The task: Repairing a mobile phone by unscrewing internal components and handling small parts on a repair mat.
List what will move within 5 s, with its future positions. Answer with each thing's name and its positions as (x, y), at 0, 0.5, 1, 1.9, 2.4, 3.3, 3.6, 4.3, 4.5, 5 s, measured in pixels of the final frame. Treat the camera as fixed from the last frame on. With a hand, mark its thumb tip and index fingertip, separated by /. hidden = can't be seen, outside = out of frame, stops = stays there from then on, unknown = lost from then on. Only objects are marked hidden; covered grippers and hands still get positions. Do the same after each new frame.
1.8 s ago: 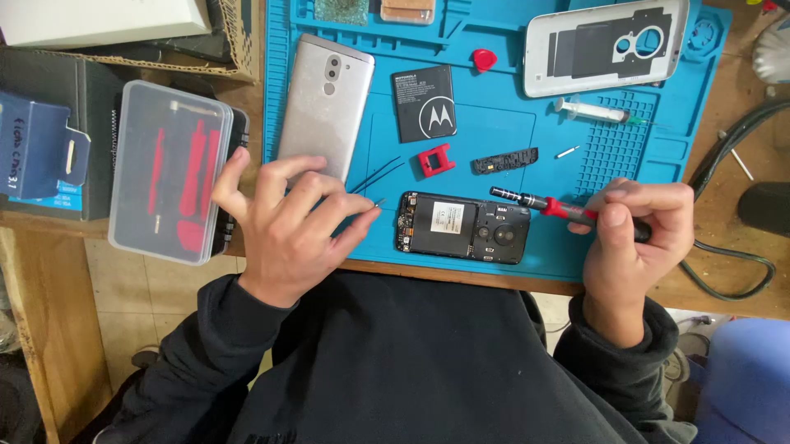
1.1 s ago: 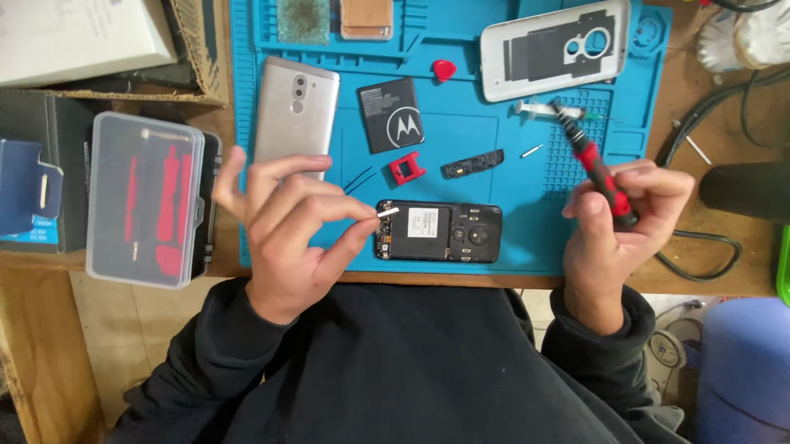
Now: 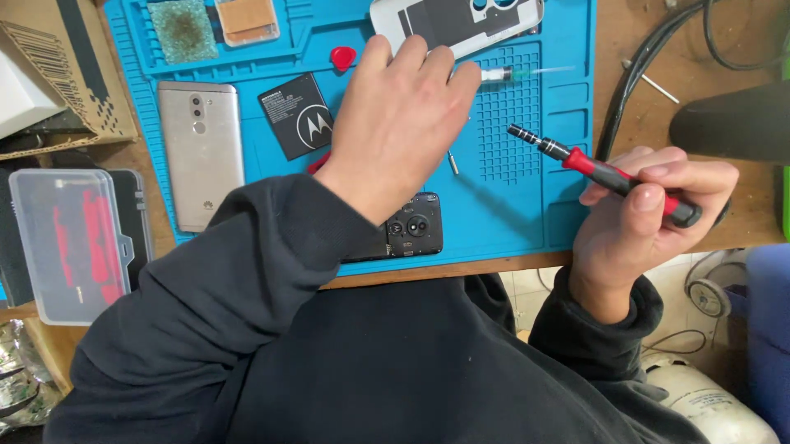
red and black screwdriver: (601, 173) (603, 174) (607, 173) (528, 239) (500, 240) (549, 187) (502, 174) (445, 147) (439, 138) (437, 171)
opened black phone: (401, 232) (401, 232) (401, 232) (401, 232) (401, 232) (401, 232) (382, 229) (377, 230) (355, 227) (314, 214)
silver screwdriver bit: hidden hidden (454, 122) (374, 195) (378, 202) (455, 141) (423, 117) (384, 72) (380, 43) (424, 40)
left hand: (427, 77)/(439, 98) (441, 84)/(447, 108) (413, 82)/(426, 111) (345, 194)/(345, 189) (339, 200)/(346, 196) (360, 263)/(327, 190) (345, 254)/(326, 195) (330, 268)/(268, 208) (265, 289)/(215, 147) (144, 231)/(313, 111)
right hand: (649, 185)/(653, 178) (651, 187)/(660, 178) (652, 182)/(660, 176) (582, 267)/(595, 241) (555, 274)/(572, 249) (585, 215)/(606, 195) (537, 199)/(538, 190) (435, 216)/(477, 192) (431, 212)/(476, 184) (406, 265)/(456, 225)

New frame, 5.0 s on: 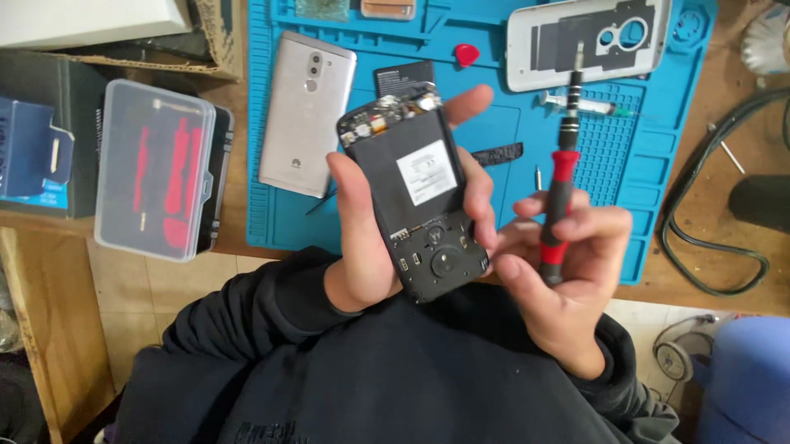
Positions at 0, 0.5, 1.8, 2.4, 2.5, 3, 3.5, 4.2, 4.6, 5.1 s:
red and black screwdriver: (563, 179) (617, 200) (574, 295) (553, 289) (552, 285) (550, 284) (530, 279) (528, 265) (533, 274) (540, 273)
opened black phone: (416, 194) (415, 198) (417, 203) (424, 209) (420, 207) (406, 192) (405, 180) (402, 173) (410, 188) (410, 191)
silver screwdriver bit: (579, 57) (574, 87) (425, 272) (413, 265) (412, 260) (413, 257) (413, 244) (411, 237) (414, 246) (416, 248)
left hand: (330, 167)/(484, 94) (333, 152)/(500, 113) (371, 156)/(497, 150) (381, 159)/(508, 159) (380, 159)/(499, 152) (384, 180)/(465, 138) (399, 175)/(447, 135) (400, 168)/(447, 133) (405, 172)/(455, 141) (403, 178)/(458, 142)
right hand: (505, 260)/(569, 233) (643, 271)/(653, 245) (621, 322)/(663, 298) (595, 308)/(643, 290) (594, 300)/(638, 286) (589, 294)/(635, 274) (573, 313)/(577, 283) (570, 330)/(553, 264) (570, 303)/(591, 281) (549, 297)/(602, 265)

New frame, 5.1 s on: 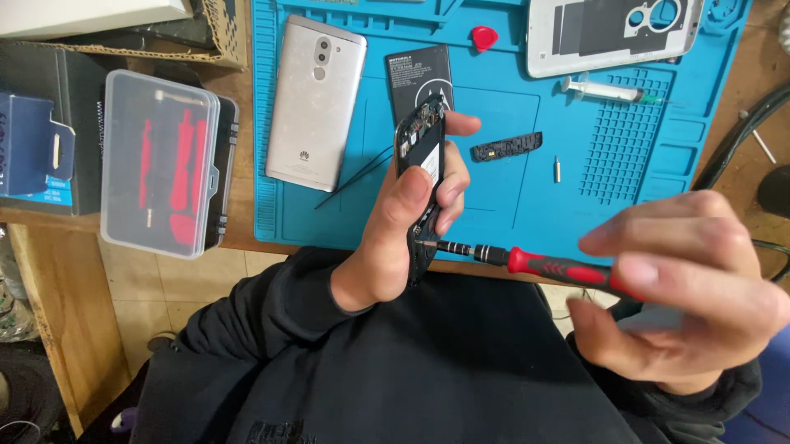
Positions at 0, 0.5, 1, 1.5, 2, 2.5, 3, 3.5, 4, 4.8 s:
red and black screwdriver: (560, 270) (576, 267) (634, 281) (633, 284) (647, 276) (592, 234) (653, 228) (629, 230) (588, 247) (602, 236)
opened black phone: (422, 183) (421, 185) (415, 180) (406, 177) (404, 177) (397, 172) (378, 167) stops
silver screwdriver bit: (428, 243) (435, 237) (487, 258) (496, 269) (506, 256) (489, 219) (555, 193) (551, 196) hidden hidden
left hand: (418, 172)/(473, 130) (400, 155)/(476, 121) (355, 119)/(499, 90) (339, 110)/(484, 77) (332, 109)/(490, 74) (325, 108)/(480, 70) (307, 118)/(447, 72) (306, 122)/(438, 69) (297, 123)/(445, 62) (301, 125)/(443, 74)
right hand: (570, 295)/(630, 263) (580, 285)/(623, 244) (689, 299)/(720, 272) (696, 291)/(712, 268) (707, 277)/(722, 262) (593, 213)/(619, 206) (640, 231)/(712, 216) (612, 235)/(673, 212) (546, 231)/(562, 213) (552, 237)/(564, 225)

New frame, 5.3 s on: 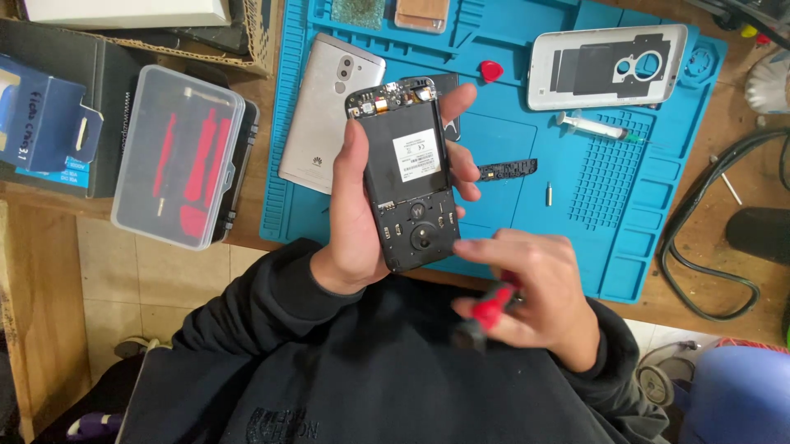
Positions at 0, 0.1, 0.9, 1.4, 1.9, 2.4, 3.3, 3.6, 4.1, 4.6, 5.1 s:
red and black screwdriver: (490, 310) (466, 304) (491, 290) (472, 255) (474, 249) (508, 263) (546, 272) (536, 261) stops
opened black phone: (404, 174) (404, 175) (390, 179) (386, 182) (400, 191) (408, 199) (470, 237) (465, 233) stops
left hand: (352, 123)/(471, 94) (351, 122)/(474, 94) (330, 134)/(453, 89) (321, 178)/(414, 85) (355, 239)/(418, 96) (363, 263)/(429, 101) (423, 258)/(441, 178) (421, 259)/(439, 174) (419, 261)/(437, 172) (417, 257)/(430, 173) (403, 274)/(401, 191)
right hand: (459, 306)/(464, 249) (441, 279)/(446, 236) (450, 276)/(472, 248) (435, 292)/(469, 200) (430, 277)/(476, 192) (442, 277)/(490, 196) (522, 284)/(534, 214) (510, 282)/(531, 204) (511, 277)/(527, 210) stops

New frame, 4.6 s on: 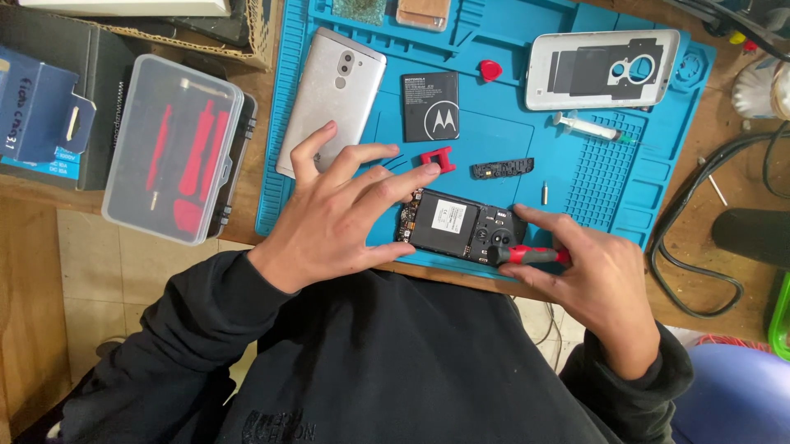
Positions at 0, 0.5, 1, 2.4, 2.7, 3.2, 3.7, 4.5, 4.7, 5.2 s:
red and black screwdriver: (532, 255) (530, 254) (527, 256) (556, 202) (545, 195) (552, 196) (544, 198) (530, 286) (535, 274) (631, 242)
left hand: (415, 252)/(432, 167) (401, 269)/(403, 185) (397, 258)/(399, 190) (410, 230)/(408, 223) (408, 232)/(410, 231) (407, 235)/(411, 234) (407, 238)/(412, 235) (480, 296)/(480, 280) (472, 295)/(473, 279) (470, 273)/(462, 257)
right hand: (508, 272)/(523, 208) (507, 271)/(524, 207) (506, 272)/(522, 208) (541, 206)/(569, 201) (546, 213)/(563, 198) (541, 208)/(562, 197) (549, 213)/(565, 203) (475, 280)/(493, 279) (471, 278)/(485, 275) (629, 233)/(535, 243)

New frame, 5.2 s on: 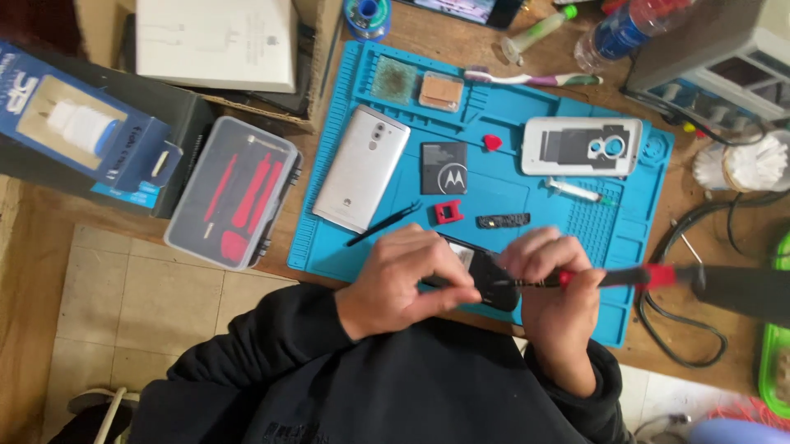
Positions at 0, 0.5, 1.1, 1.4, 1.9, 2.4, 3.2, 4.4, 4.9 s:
red and black screwdriver: (611, 277) (595, 277) (546, 295) (534, 297) (541, 298) (612, 286) (586, 288) (626, 293) (618, 306)
silver screwdriver bit: hidden hidden hidden hidden hidden (572, 251) (556, 256) (519, 271) (520, 265)
silver screwdriver bit: (504, 282) (488, 258) (516, 273) (519, 276) (518, 270) hidden hidden (520, 202) (520, 202)
left hand: (480, 298)/(473, 284) (503, 266)/(504, 251) (508, 273)/(504, 267) (514, 275)/(512, 272) (514, 267)/(510, 268) (498, 213)/(515, 204) (506, 205)/(528, 194) (515, 268)/(499, 263) (516, 264)/(497, 261)
right hand: (608, 268)/(533, 279) (581, 270)/(548, 265) (521, 283)/(520, 271) (513, 278)/(511, 282) (512, 274)/(516, 270) (575, 255)/(582, 250) (552, 256)/(561, 253) (593, 284)/(583, 274) (571, 299)/(581, 286)

